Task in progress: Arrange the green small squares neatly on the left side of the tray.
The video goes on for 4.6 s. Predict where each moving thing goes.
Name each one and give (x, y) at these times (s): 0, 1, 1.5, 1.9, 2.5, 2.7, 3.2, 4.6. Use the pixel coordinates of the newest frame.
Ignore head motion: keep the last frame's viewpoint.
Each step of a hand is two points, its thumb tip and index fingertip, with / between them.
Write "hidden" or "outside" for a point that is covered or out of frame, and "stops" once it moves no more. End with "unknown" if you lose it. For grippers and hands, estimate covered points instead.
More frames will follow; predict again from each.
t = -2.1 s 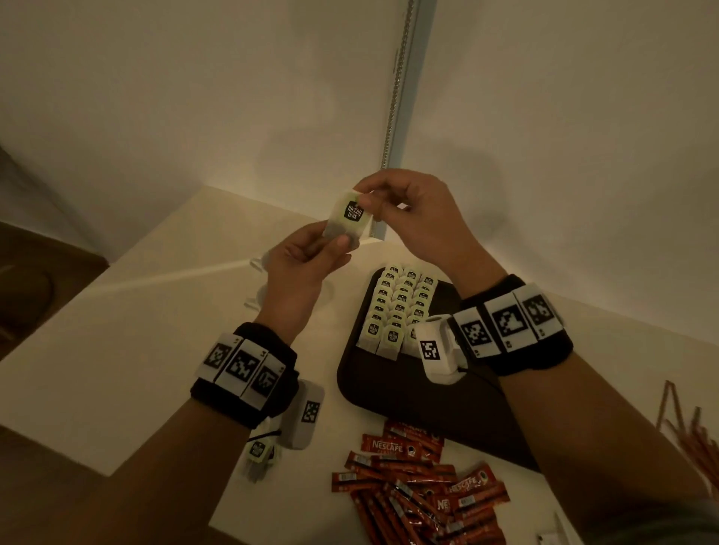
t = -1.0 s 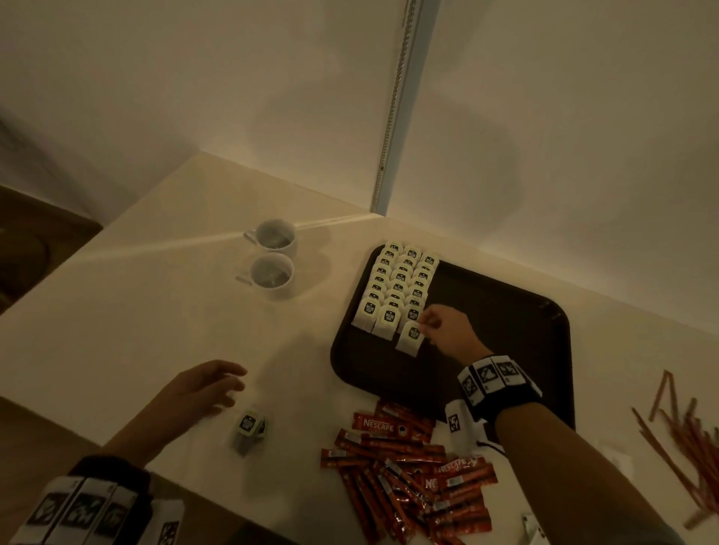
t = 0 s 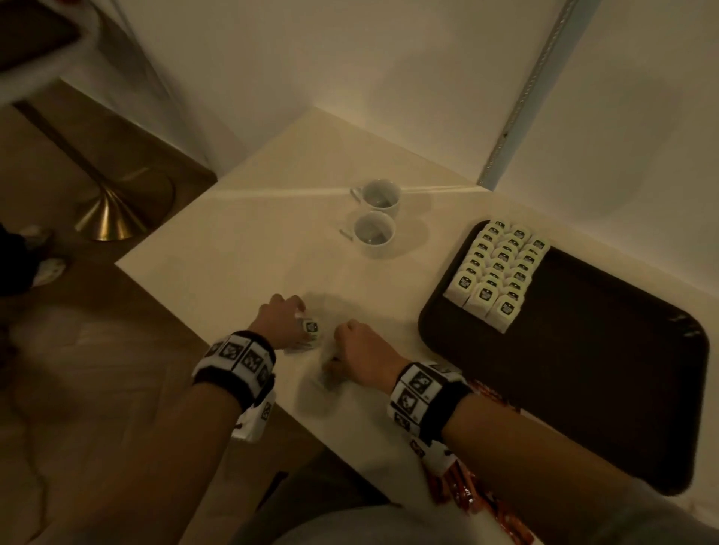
pale green tea bag: (333, 365) (426, 288) (439, 254) (457, 225) (475, 218) (485, 185) (510, 176) (527, 172)
pale green tea bag: hidden (344, 339) (404, 260) hidden hidden hidden (451, 326) (451, 326)
pale green tea bag: (308, 330) (355, 313) (415, 237) (429, 218) (447, 226) (444, 202) (458, 195) (464, 189)
left hand: (310, 332)/(301, 312) (353, 314)/(346, 309) (425, 233)/(445, 235) (432, 189)/(468, 210) (470, 251)/(496, 222) (478, 222)/(473, 214) (494, 207)/(494, 198) (519, 207)/(508, 171)
right hand: (327, 365)/(340, 340) (413, 296)/(416, 274) (430, 253)/(423, 232) (453, 205)/(452, 200) (466, 192)/(463, 189) (482, 166)/(482, 162) (495, 143)/(491, 143) (522, 140)/(519, 142)

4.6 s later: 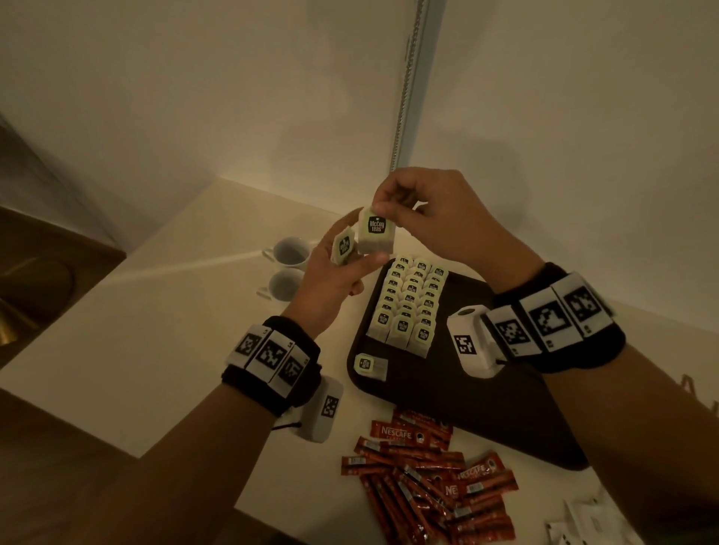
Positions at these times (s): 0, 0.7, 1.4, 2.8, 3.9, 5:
pale green tea bag: (376, 231) (378, 330) (370, 336) (376, 334) stops
pale green tea bag: (371, 366) (371, 366) (371, 366) (370, 214) (381, 242) (397, 340)
pale green tea bag: (343, 246) (303, 312) (290, 314) (336, 241) (337, 265) (337, 280)
left hand: (389, 254)/(375, 226) (306, 300)/(314, 302) (297, 291)/(312, 286) (377, 236)/(374, 228) (373, 258)/(371, 251) (325, 268)/(344, 265)
right hand: (375, 203)/(374, 204) (390, 318)/(385, 315) (370, 341)/(372, 336) (381, 189)/(375, 180) (390, 222)/(387, 221) (402, 308)/(405, 310)

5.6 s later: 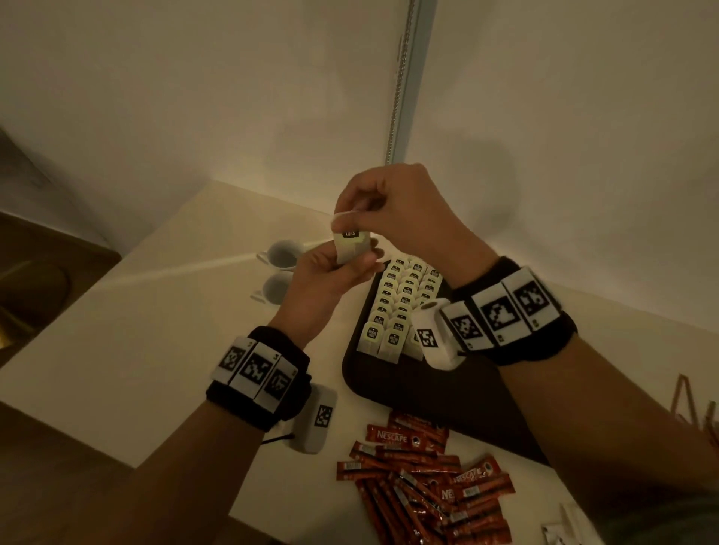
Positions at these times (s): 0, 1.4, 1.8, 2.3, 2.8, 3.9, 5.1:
pale green tea bag: (352, 244) (359, 254) (361, 253) (370, 254) (418, 362) (411, 350) (411, 350)
pale green tea bag: (289, 390) (289, 390) (289, 390) (289, 390) (289, 390) (281, 393) (356, 288)
left hand: (372, 257)/(376, 241) (380, 268)/(383, 249) (379, 272)/(379, 244) (385, 271)/(390, 255) (285, 350)/(296, 344) (285, 392)/(257, 384) (374, 307)/(385, 292)
right hand: (329, 222)/(338, 212) (336, 234)/(341, 228) (339, 235)/(343, 228) (357, 229)/(363, 225) (421, 350)/(419, 345) (381, 384)/(377, 379) (370, 282)/(372, 281)

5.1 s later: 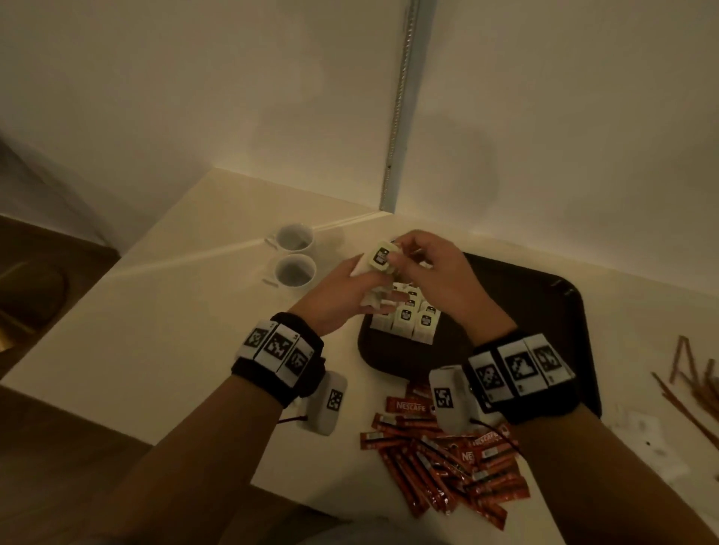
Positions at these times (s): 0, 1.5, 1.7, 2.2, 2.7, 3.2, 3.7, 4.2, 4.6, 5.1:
pale green tea bag: (377, 260) (415, 215) (415, 209) (419, 215) (390, 329) (384, 322) stops
pale green tea bag: (372, 298) (382, 214) (381, 226) (381, 243) (337, 263) (337, 266) (365, 253) (390, 204) (395, 198) (394, 187)
pale green tea bag: hidden hidden hidden hidden (334, 287) (328, 287) (354, 278) (369, 233) (368, 232) (365, 227)
left hand: (395, 278)/(405, 263) (421, 224)/(414, 220) (430, 251)/(419, 205) (409, 240)/(407, 225) (332, 237)/(353, 238) (314, 230)/(355, 244) (347, 213)/(393, 228) (405, 224)/(408, 213) (406, 219)/(407, 205) (407, 219)/(407, 199)
right hand: (390, 253)/(391, 253) (407, 188)/(410, 189) (413, 184)/(414, 186) (414, 195)/(416, 197) (396, 317)/(394, 315) (391, 310)/(391, 307) (365, 232)/(367, 229) (384, 180)/(382, 181) (391, 173)/(389, 173) (398, 159)/(395, 159)

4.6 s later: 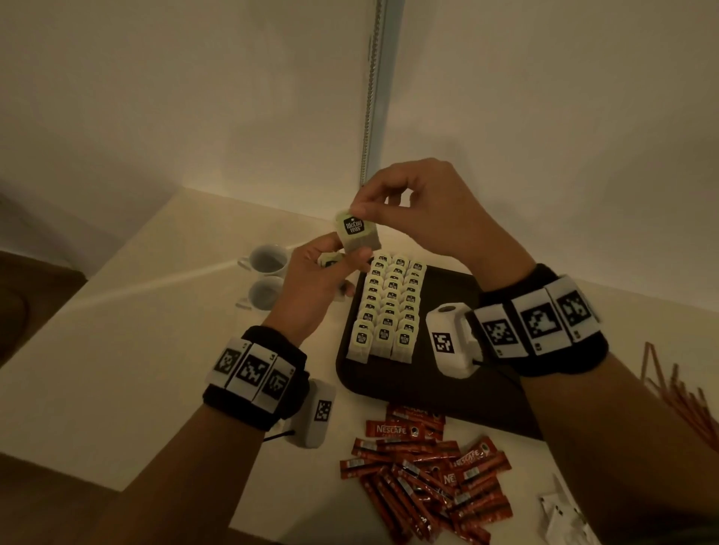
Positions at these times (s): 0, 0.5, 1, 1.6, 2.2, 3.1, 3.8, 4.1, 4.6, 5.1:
pale green tea bag: (357, 230) (356, 219) (362, 228) (383, 357) (382, 349) stops
pale green tea bag: (331, 264) (329, 261) (336, 255) (307, 304) (302, 303) (363, 226) (372, 253) (375, 255) (376, 250) (386, 243)
left hand: (372, 247)/(372, 234) (373, 247)/(371, 229) (377, 251)/(378, 240) (286, 255)/(323, 271) (272, 253)/(326, 270) (378, 250)/(378, 229) (395, 260)/(381, 216) (390, 274)/(390, 240) (388, 256)/(390, 231) (398, 257)/(403, 241)
right hand: (354, 204)/(352, 203) (361, 189)/(358, 190) (363, 202)/(361, 203) (387, 344)/(385, 341) (391, 336)/(392, 335) (369, 191)/(364, 194) (367, 223)/(363, 225) (373, 224)/(370, 225) (376, 220)/(373, 221) (397, 219)/(392, 222)

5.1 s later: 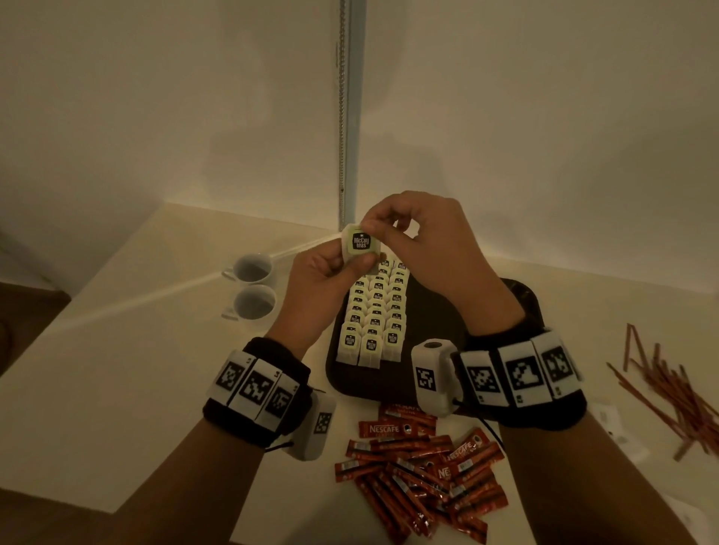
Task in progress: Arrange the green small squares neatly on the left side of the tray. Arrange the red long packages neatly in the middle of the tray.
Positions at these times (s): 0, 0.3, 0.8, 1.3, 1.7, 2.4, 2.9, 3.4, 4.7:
pale green tea bag: (361, 244) (384, 262) (394, 365) (392, 355) stops
bunch of red Nescafe sachets: (424, 456) (424, 456) (424, 456) (424, 456) (424, 456) (424, 456) (438, 450) (373, 338) (392, 259)
left hand: (373, 257)/(376, 242) (383, 288)/(380, 258) (268, 385)/(279, 376) (247, 406)/(260, 396) (246, 406)/(260, 397) (258, 464)/(270, 457) (250, 475)/(264, 468) (365, 355)/(361, 325) (417, 257)/(411, 256)
right hand: (368, 220)/(363, 223) (393, 239)/(390, 242) (399, 350)/(396, 349) (395, 338)/(401, 335) (385, 363)/(406, 345) (398, 492)/(396, 419) (398, 450)/(395, 423) (383, 361)/(379, 357) (432, 265)/(429, 256)

